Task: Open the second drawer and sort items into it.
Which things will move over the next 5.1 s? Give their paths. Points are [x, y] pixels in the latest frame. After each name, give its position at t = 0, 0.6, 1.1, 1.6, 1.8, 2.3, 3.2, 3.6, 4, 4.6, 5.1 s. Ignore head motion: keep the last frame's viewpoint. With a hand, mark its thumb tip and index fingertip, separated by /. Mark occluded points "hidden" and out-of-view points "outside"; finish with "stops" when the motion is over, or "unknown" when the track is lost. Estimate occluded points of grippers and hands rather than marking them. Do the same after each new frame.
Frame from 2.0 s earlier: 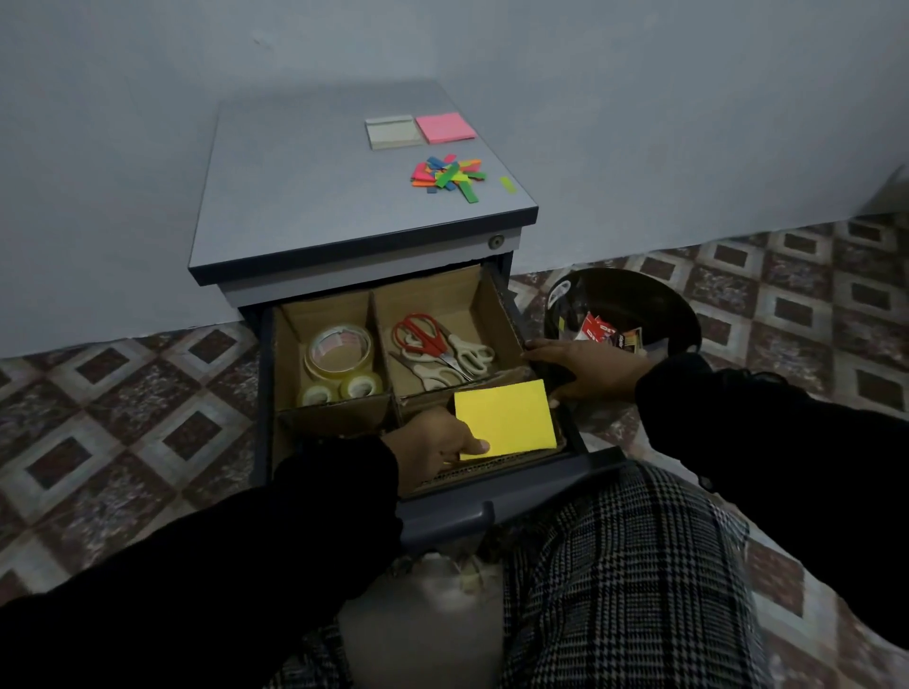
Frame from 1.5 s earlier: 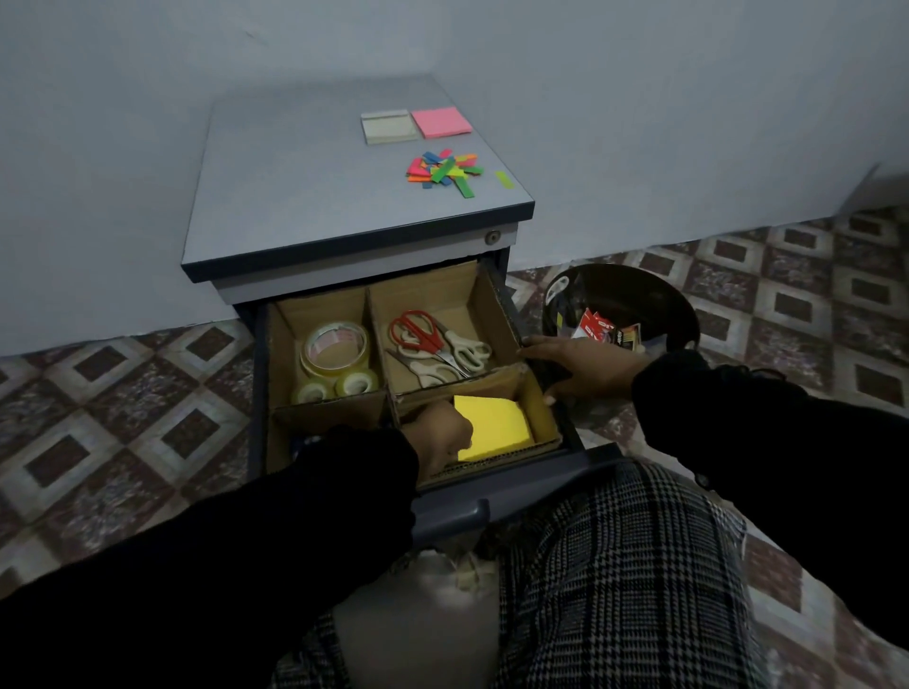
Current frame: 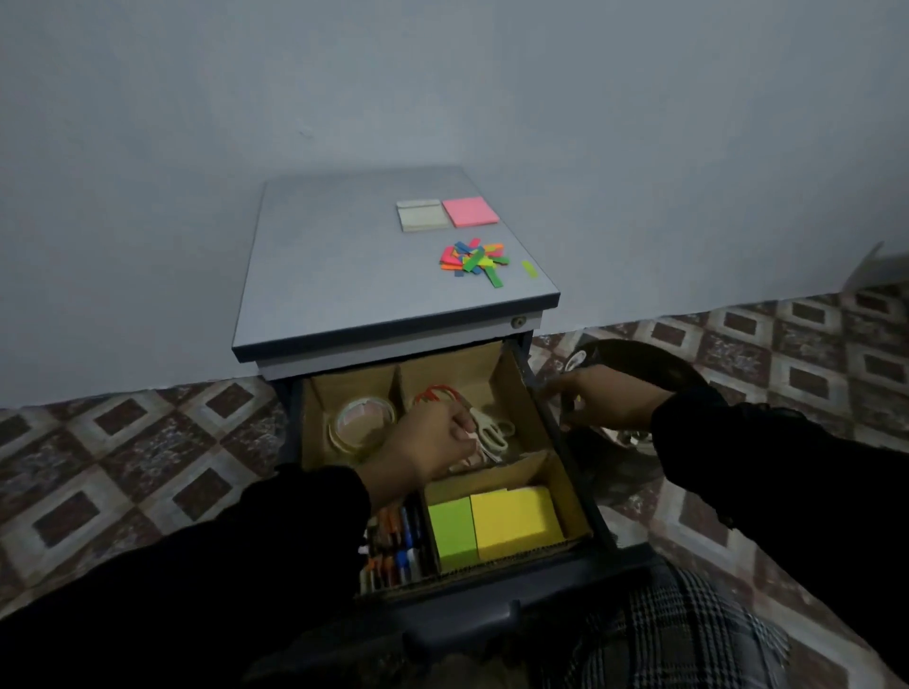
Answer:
white lined notepad: [422, 214] [422, 214] [426, 222] [407, 206] [392, 189] [385, 273] [376, 467] [364, 482] [367, 477] [398, 488] [490, 498]
pink sticky note pad: [470, 212] [470, 212] [471, 213] [477, 202] [480, 185] [482, 234] [496, 510] [475, 532] [473, 535] [479, 545] [479, 545]
left hand: [475, 442]/[475, 434] [419, 236]/[417, 234] [413, 215]/[404, 192] [398, 210]/[385, 195] [384, 193]/[369, 173] [371, 275]/[355, 258] [363, 472]/[346, 445] [350, 486]/[329, 463] [354, 483]/[333, 456] [388, 489]/[374, 471] [467, 504]/[469, 492]
right hand: [562, 418]/[534, 392] [486, 232]/[479, 220] [464, 211]/[464, 185] [483, 185]/[489, 175] [490, 167]/[492, 161] [514, 222]/[509, 202] [533, 487]/[523, 448] [515, 525]/[509, 489] [520, 521]/[505, 492] [534, 527]/[509, 491] [574, 496]/[536, 436]

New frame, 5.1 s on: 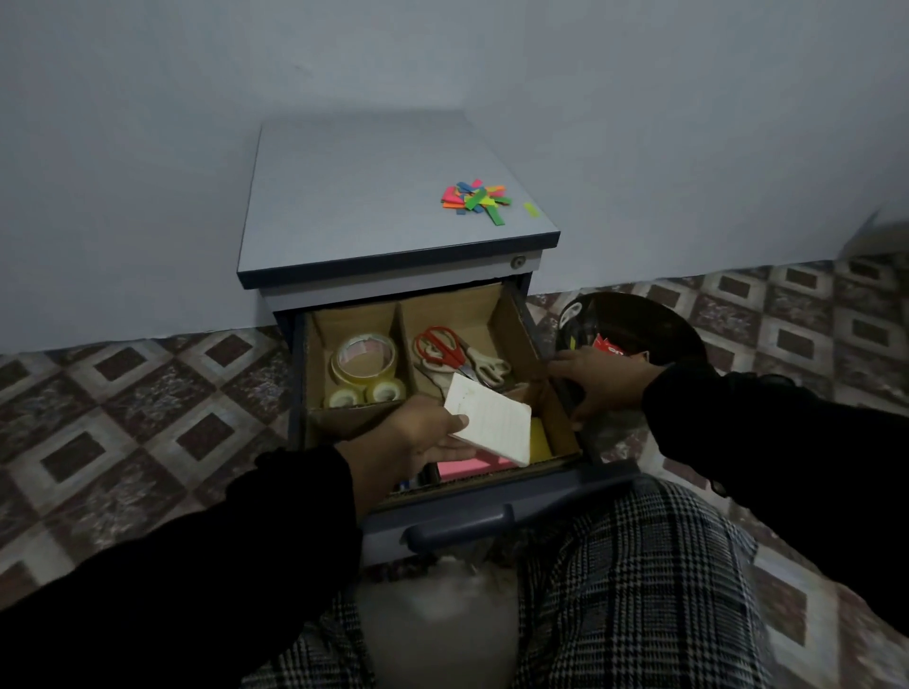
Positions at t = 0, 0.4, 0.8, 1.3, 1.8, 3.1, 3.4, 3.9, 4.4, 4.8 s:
white lined notepad: [487, 419] [506, 416] [506, 426] [511, 428] [515, 441] stops
left hand: [465, 424]/[468, 417] [481, 424]/[488, 415] [486, 446]/[483, 438] [479, 454]/[479, 372] [509, 464]/[496, 408] [476, 464]/[481, 426] [455, 396]/[470, 393] [451, 292]/[460, 291] [468, 194]/[464, 184] [479, 201]/[480, 178]
right hand: [566, 421]/[532, 368] [579, 436]/[536, 368] [578, 435]/[537, 368] [581, 434]/[537, 368] [579, 433]/[537, 368] [579, 436]/[538, 369] [578, 418]/[537, 360] [524, 286]/[508, 271] [513, 212]/[517, 195] [504, 212]/[505, 189]

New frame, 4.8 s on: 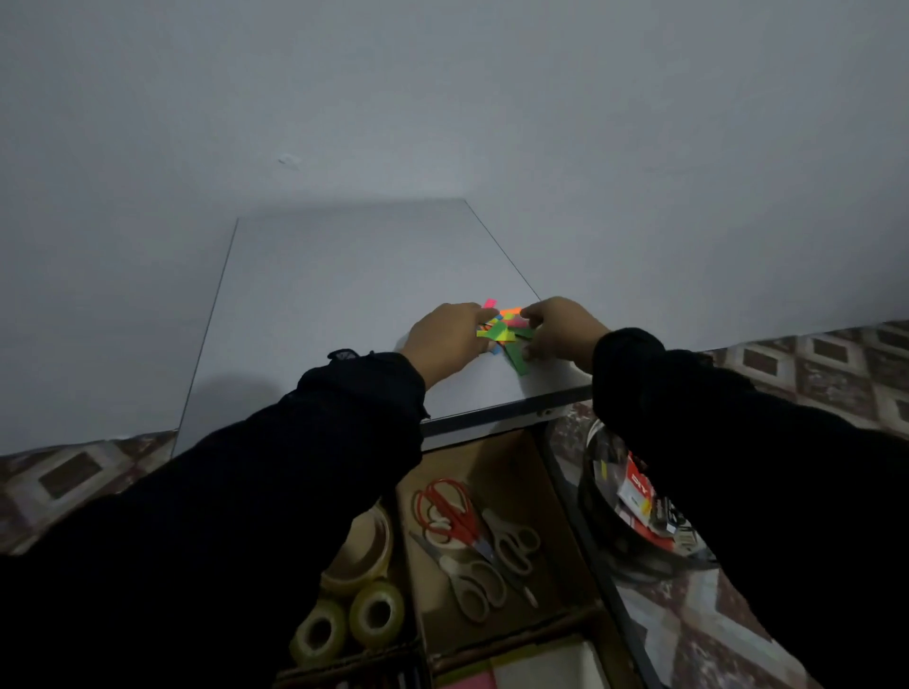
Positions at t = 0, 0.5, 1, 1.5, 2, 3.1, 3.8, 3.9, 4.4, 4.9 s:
green sticky tab: [516, 358] [516, 358] [516, 358] [495, 367] [467, 369] hidden [412, 323] [406, 333] [404, 345] [423, 360]
green and lime sticky tabs: hidden hidden [401, 366] [401, 366] [379, 366] [370, 367] [361, 362] [359, 361] [360, 362] [367, 369]
pile of multicolored sticky tabs: [500, 328] [437, 343] [424, 346] [428, 342] [404, 343] stops
left hand: [495, 338]/[494, 304] [427, 348]/[429, 317] [389, 341]/[403, 322] [397, 352]/[403, 334] [366, 362]/[370, 347] [345, 360]/[354, 355] [333, 360]/[341, 355] [331, 359]/[340, 357] [334, 361]/[341, 358] [342, 375]/[345, 366]
right hand: [527, 349]/[525, 314] [459, 342]/[447, 324] [500, 326]/[481, 311] [504, 373]/[498, 343] [484, 369]/[473, 357] [417, 352]/[422, 345] [432, 323]/[426, 314] [428, 330]/[420, 320] [417, 330]/[420, 332] [436, 356]/[428, 352]

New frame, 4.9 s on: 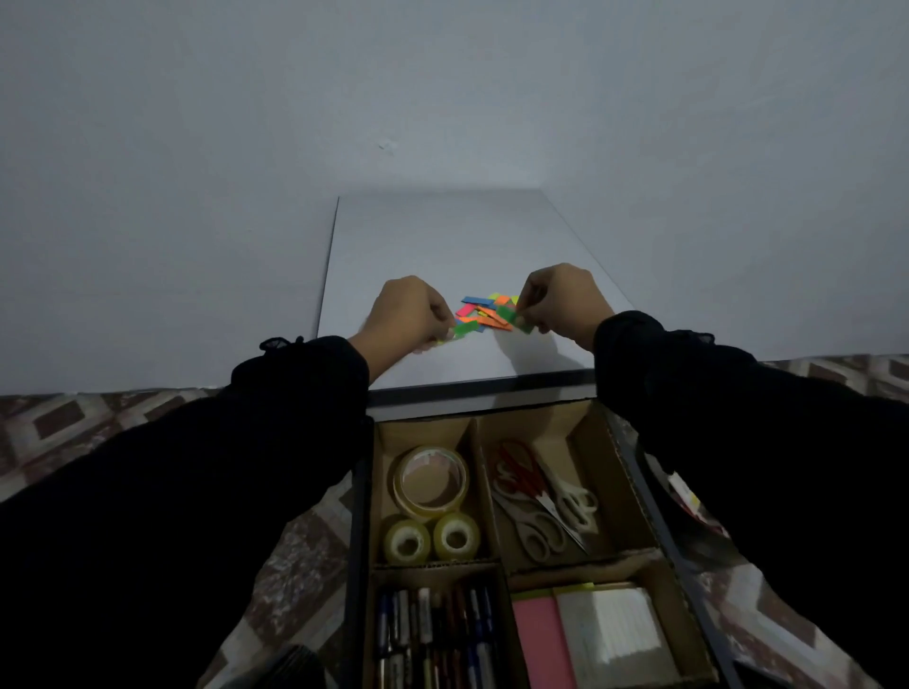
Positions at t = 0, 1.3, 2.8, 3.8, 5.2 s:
green sticky tab: [518, 322] [536, 619] [519, 622] stops
green and lime sticky tabs: [463, 330] [487, 572] [510, 580] [545, 583] [529, 622]
left hand: [444, 331]/[446, 325] [474, 587]/[474, 580] [505, 602]/[503, 593] [539, 614]/[524, 578] [517, 659]/[498, 565]
right hand: [527, 322]/[521, 317] [559, 629]/[558, 635] [539, 630]/[549, 621] [555, 595]/[566, 592] [552, 615]/[541, 621]

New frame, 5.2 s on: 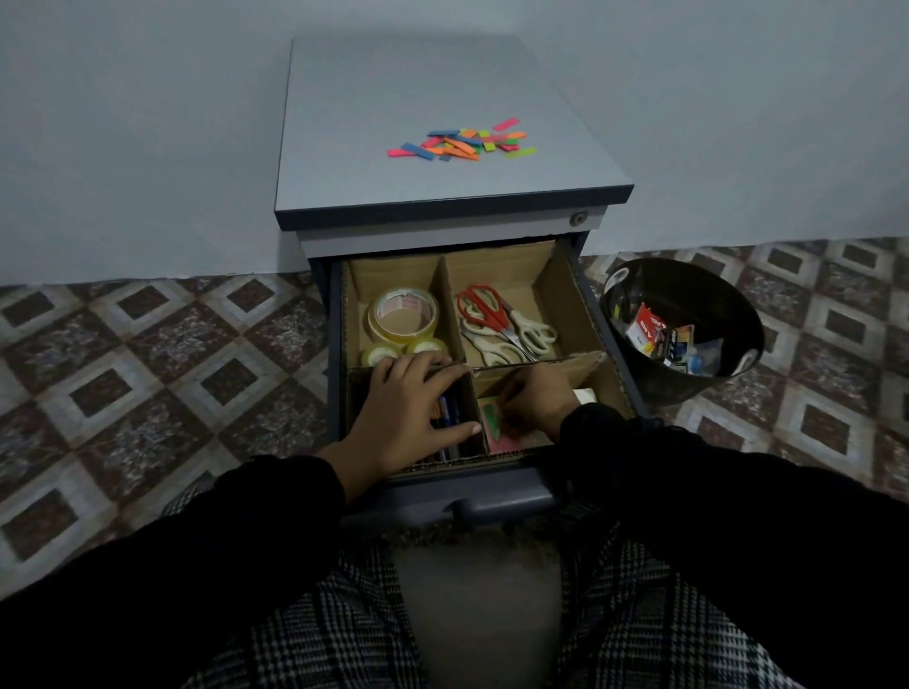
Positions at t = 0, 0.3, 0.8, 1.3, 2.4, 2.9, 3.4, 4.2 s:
blue sticky tab: [443, 134] [443, 134] [443, 134] [443, 134] [461, 139] [452, 147] [454, 145] [464, 139]
left hand: [477, 421]/[464, 365] [477, 421]/[464, 365] [471, 380]/[463, 349] [460, 232]/[459, 225] [432, 123]/[438, 117] [402, 150]/[416, 140] [412, 149]/[419, 147] [414, 150]/[419, 149]
right hand: [510, 410]/[500, 407] [505, 411]/[498, 409] [536, 386]/[526, 384] [535, 233]/[527, 228] [479, 134]/[478, 137] [460, 144]/[473, 144] [469, 138]/[472, 139] [475, 153]/[474, 141]

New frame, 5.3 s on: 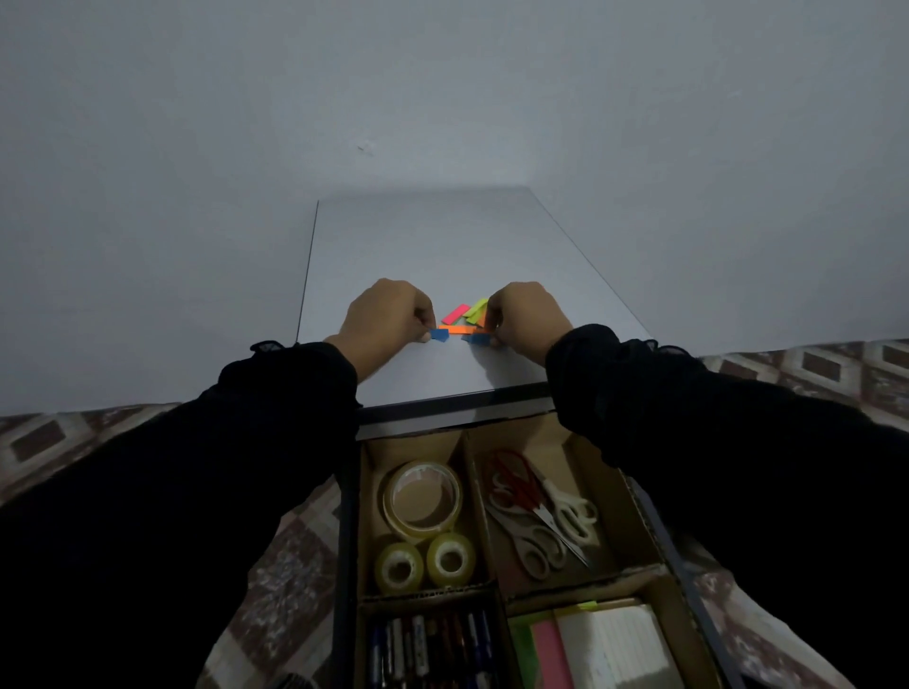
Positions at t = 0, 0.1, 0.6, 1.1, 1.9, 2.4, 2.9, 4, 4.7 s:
blue sticky tabs: [438, 335] [433, 329] [436, 337] [435, 340] [434, 338] [436, 357] [449, 390] [490, 659] [488, 662]
blue sticky tab: [479, 338] [480, 338] [486, 336] [488, 342] [495, 343] [499, 356] [516, 377] outside [547, 682]
left hand: [426, 330]/[429, 325] [421, 321]/[423, 317] [426, 337]/[423, 327] [418, 326]/[421, 326] [418, 333]/[422, 333] [422, 351]/[424, 344] [434, 364]/[435, 367] [471, 633]/[469, 623] [478, 634]/[473, 626]
right hand: [494, 333]/[489, 322] [497, 332]/[493, 322] [505, 328]/[496, 327] [510, 329]/[502, 332] [518, 331]/[508, 334] [518, 341]/[508, 341] [533, 361]/[526, 358] [575, 632]/[568, 658] [560, 651]/[543, 633]

